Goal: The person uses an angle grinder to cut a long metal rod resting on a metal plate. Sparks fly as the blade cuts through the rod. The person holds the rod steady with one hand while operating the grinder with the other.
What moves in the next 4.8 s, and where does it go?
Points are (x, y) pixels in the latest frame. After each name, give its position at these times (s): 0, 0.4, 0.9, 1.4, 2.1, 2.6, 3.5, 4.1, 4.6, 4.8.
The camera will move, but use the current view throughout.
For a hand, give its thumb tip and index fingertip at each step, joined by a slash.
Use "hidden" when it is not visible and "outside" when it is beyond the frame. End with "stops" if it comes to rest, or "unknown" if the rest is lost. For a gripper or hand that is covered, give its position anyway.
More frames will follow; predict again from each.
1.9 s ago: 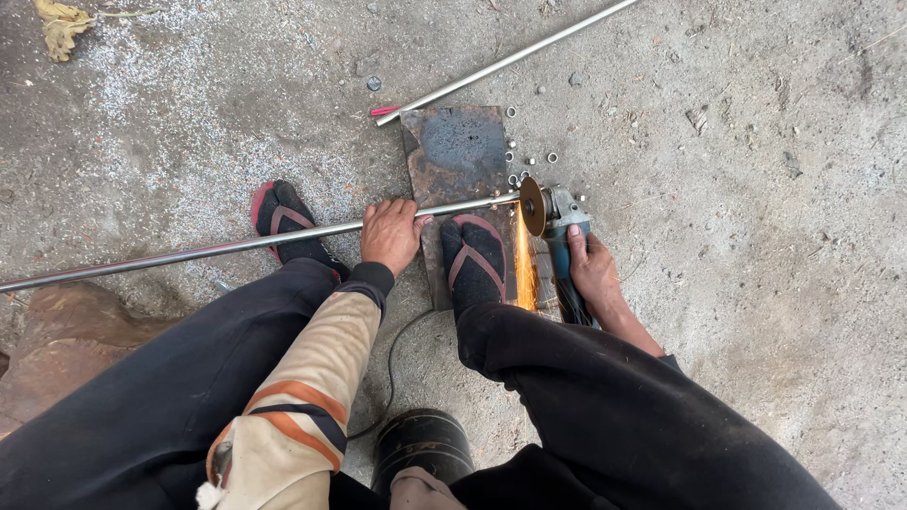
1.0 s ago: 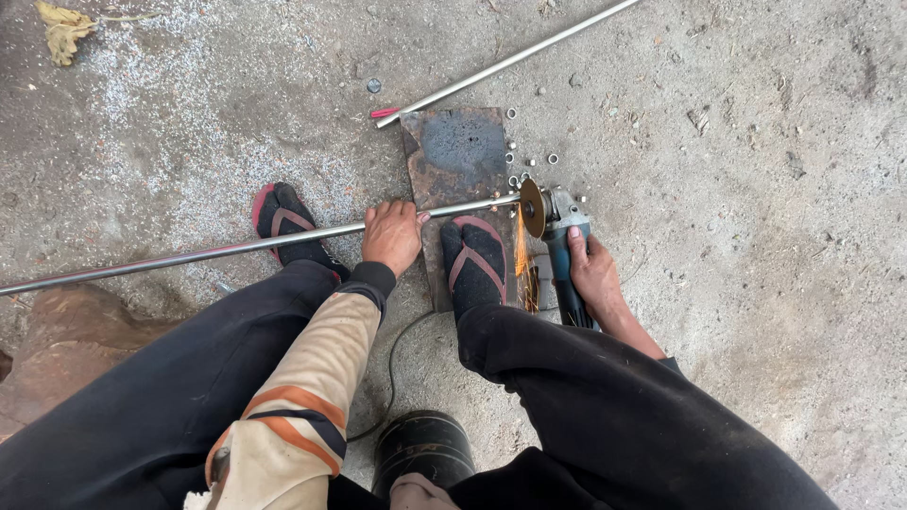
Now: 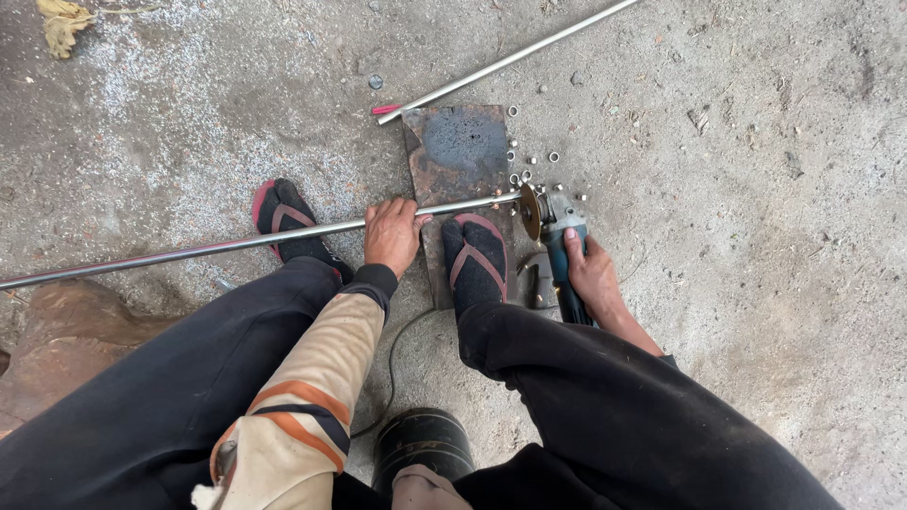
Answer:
left hand: (429, 218)/(412, 216) (432, 217)/(410, 216) (430, 218)/(397, 229) (433, 214)/(403, 226) (433, 213)/(401, 227) (433, 213)/(402, 228) (434, 214)/(401, 228) (433, 217)/(408, 221) (434, 219)/(403, 223) (431, 219)/(400, 222)
right hand: (572, 235)/(570, 255) (571, 236)/(571, 253) (594, 231)/(578, 250) (581, 223)/(576, 242) (584, 220)/(577, 237) (578, 221)/(573, 239) stops

